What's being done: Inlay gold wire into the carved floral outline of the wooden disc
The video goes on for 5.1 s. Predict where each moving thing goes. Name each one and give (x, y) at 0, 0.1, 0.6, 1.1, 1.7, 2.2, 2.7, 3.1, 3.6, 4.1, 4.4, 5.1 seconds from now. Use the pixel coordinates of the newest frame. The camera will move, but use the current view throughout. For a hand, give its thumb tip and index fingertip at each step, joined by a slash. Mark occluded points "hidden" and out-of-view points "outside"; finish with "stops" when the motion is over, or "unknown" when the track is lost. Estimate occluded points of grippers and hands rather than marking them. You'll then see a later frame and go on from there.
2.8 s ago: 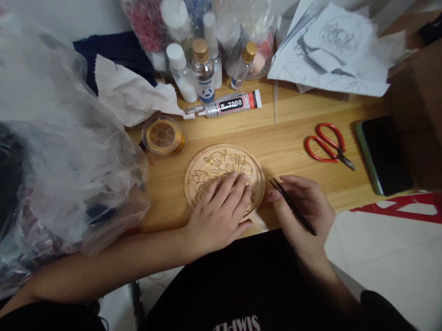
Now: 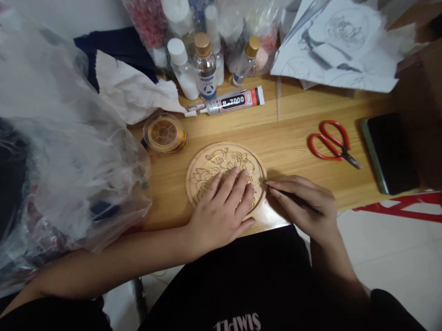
black tweezers: (296, 199) (296, 199) (296, 199) (302, 200) (283, 184) (283, 185) (283, 185) (284, 185) (284, 183) (301, 186) (308, 192) (295, 194)
right hand: (273, 196)/(268, 185) (273, 196)/(267, 185) (273, 196)/(268, 186) (279, 192)/(269, 181) (260, 183)/(264, 163) (261, 183)/(264, 165) (261, 182)/(264, 166) (261, 183)/(264, 165) (261, 182)/(265, 164) (284, 174)/(278, 166) (283, 183)/(285, 168) (273, 194)/(272, 185)

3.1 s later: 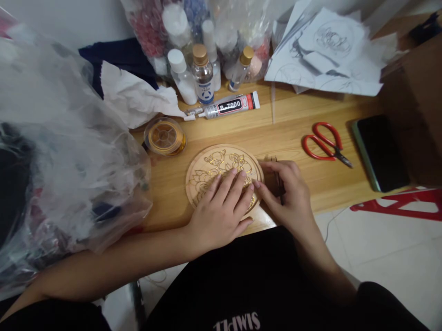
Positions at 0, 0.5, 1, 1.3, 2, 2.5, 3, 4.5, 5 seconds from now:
black tweezers: (280, 184) (280, 182) (296, 184) (303, 190) (291, 193) stops
right hand: (258, 183)/(261, 166) (258, 182)/(261, 165) (280, 174)/(274, 166) (279, 182)/(280, 168) (270, 193)/(269, 184) (269, 190)/(266, 182) stops

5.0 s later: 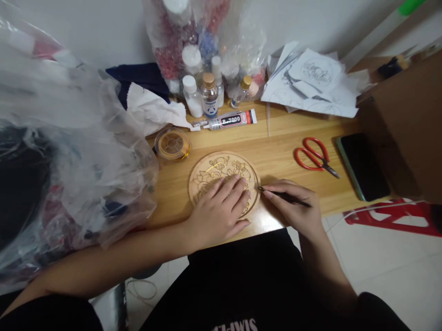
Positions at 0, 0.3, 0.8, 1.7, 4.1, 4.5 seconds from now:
black tweezers: (285, 196) (285, 196) (285, 197) (284, 196) (281, 168) (281, 168)
red-handled scissors: (316, 157) (316, 157) (316, 157) (316, 157) (352, 215) (301, 198)
right hand: (265, 194)/(263, 189) (265, 195)/(263, 190) (266, 195)/(263, 190) (266, 195)/(265, 189) outside/(370, 203) (338, 198)/(313, 194)

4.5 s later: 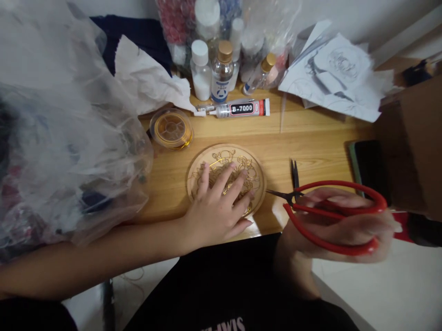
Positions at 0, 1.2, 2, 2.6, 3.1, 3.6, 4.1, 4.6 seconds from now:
red-handled scissors: (328, 212) (306, 201) (304, 202) (304, 200) (295, 200) (291, 198) (289, 192) (291, 185)
right hand: (379, 219)/(336, 207) (304, 194)/(296, 196) (302, 189)/(298, 196) (313, 191)/(297, 191) (302, 183)/(290, 190) (303, 184)/(288, 186) (307, 173)/(286, 183) (319, 161)/(290, 179)

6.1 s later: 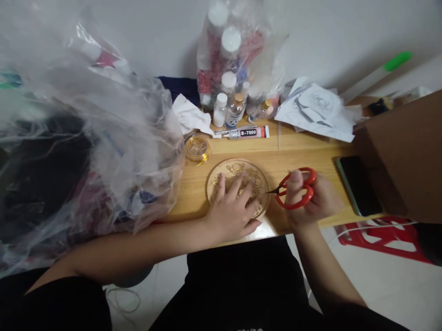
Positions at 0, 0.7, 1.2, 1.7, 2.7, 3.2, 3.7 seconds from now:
red-handled scissors: (294, 188) (296, 193) (295, 190) (302, 188) (336, 180) (303, 181) (300, 168)
right hand: (291, 174)/(290, 183) (284, 181)/(285, 189) (291, 176)/(283, 193) (296, 171)/(284, 188) (332, 175)/(328, 176) (297, 190)/(296, 181) (292, 176)/(284, 174)

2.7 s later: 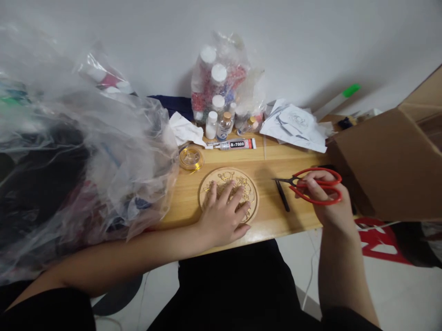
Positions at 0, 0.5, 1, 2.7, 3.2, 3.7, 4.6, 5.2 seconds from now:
red-handled scissors: (311, 185) (283, 185) (280, 174) hidden hidden hidden (294, 166) (294, 166)
thin gold wire strand: hidden hidden hidden (225, 182) (223, 181) (224, 181) (234, 181) (240, 181)
right hand: (306, 180)/(304, 181) (278, 194)/(278, 186) (274, 182)/(268, 180) unknown

